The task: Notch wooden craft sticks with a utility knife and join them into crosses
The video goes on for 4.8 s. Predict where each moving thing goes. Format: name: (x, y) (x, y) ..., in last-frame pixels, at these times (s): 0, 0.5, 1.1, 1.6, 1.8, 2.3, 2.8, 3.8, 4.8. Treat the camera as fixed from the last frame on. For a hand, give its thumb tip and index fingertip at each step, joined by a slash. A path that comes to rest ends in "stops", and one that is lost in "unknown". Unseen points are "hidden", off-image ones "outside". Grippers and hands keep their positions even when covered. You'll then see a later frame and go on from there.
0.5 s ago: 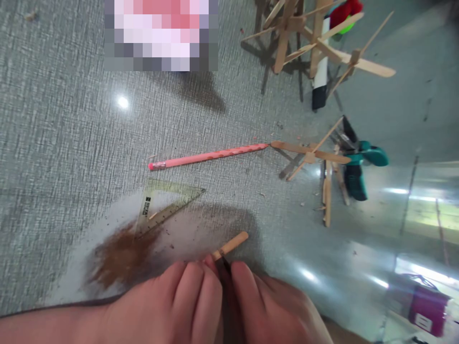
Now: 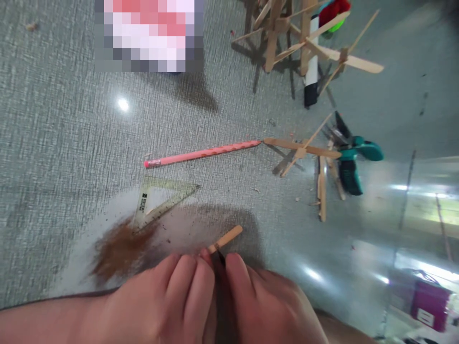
wooden craft stick: (224, 240) (224, 243) (208, 228) (207, 225) stops
utility knife: (223, 272) (227, 268) (231, 262) (221, 253) (219, 253) (224, 244) (218, 250) (220, 248) (220, 246)
left hand: (208, 289)/(207, 272) (209, 306)/(203, 296) (194, 273)/(196, 260) (198, 284)/(204, 255) (196, 284)/(203, 253) (197, 286)/(202, 255) (198, 279)/(201, 255) (200, 283)/(200, 262) (199, 282)/(199, 267)

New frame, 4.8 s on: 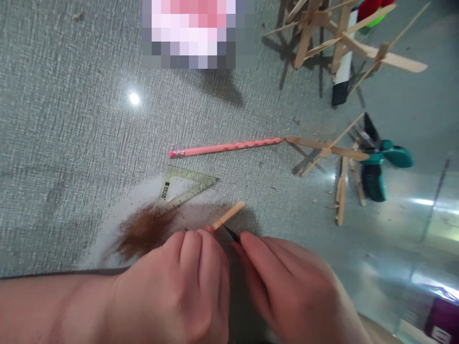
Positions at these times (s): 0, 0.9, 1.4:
right hand: (247, 250)/(234, 251) (251, 254)/(241, 265) (250, 256)/(239, 263)

